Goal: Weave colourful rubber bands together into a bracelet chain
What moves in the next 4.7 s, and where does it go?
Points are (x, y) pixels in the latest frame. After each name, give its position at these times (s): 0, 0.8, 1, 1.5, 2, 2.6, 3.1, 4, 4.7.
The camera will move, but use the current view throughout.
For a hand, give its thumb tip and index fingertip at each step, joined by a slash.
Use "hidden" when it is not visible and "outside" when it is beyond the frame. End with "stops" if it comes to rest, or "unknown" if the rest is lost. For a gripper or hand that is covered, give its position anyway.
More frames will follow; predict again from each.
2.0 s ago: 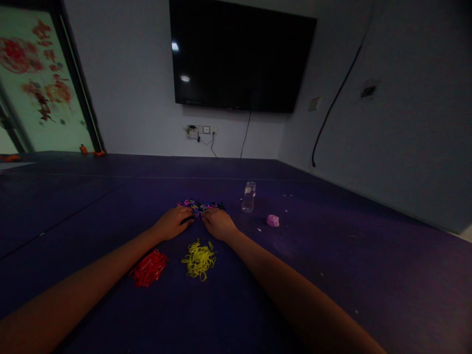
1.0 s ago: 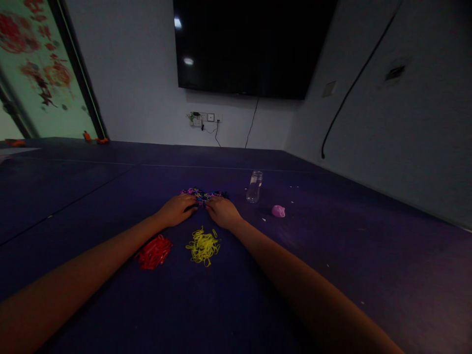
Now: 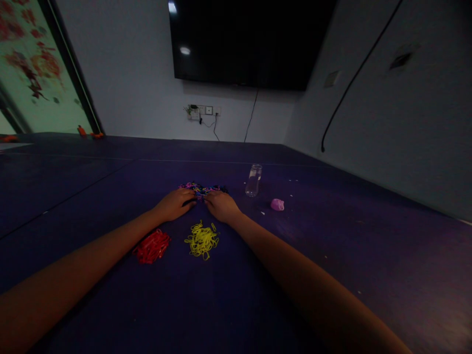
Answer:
right hand: (206, 202)/(204, 203) (206, 201)/(204, 202) (206, 202)/(205, 202) (205, 202)/(205, 202) (205, 202)/(204, 202) (205, 202)/(204, 202) (206, 202)/(204, 203) (210, 200)/(207, 200) (195, 207)/(201, 211)

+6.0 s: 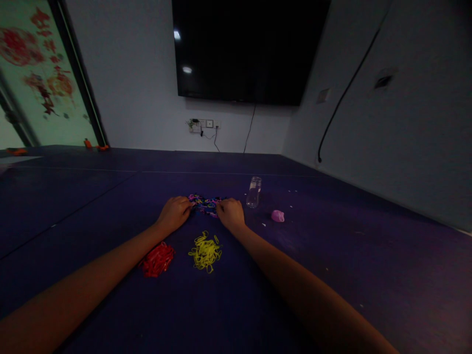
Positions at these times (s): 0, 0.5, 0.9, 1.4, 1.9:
right hand: (217, 205)/(218, 211) (220, 207)/(212, 203) (221, 205)/(214, 201) (209, 217)/(205, 226) (210, 214)/(203, 222)

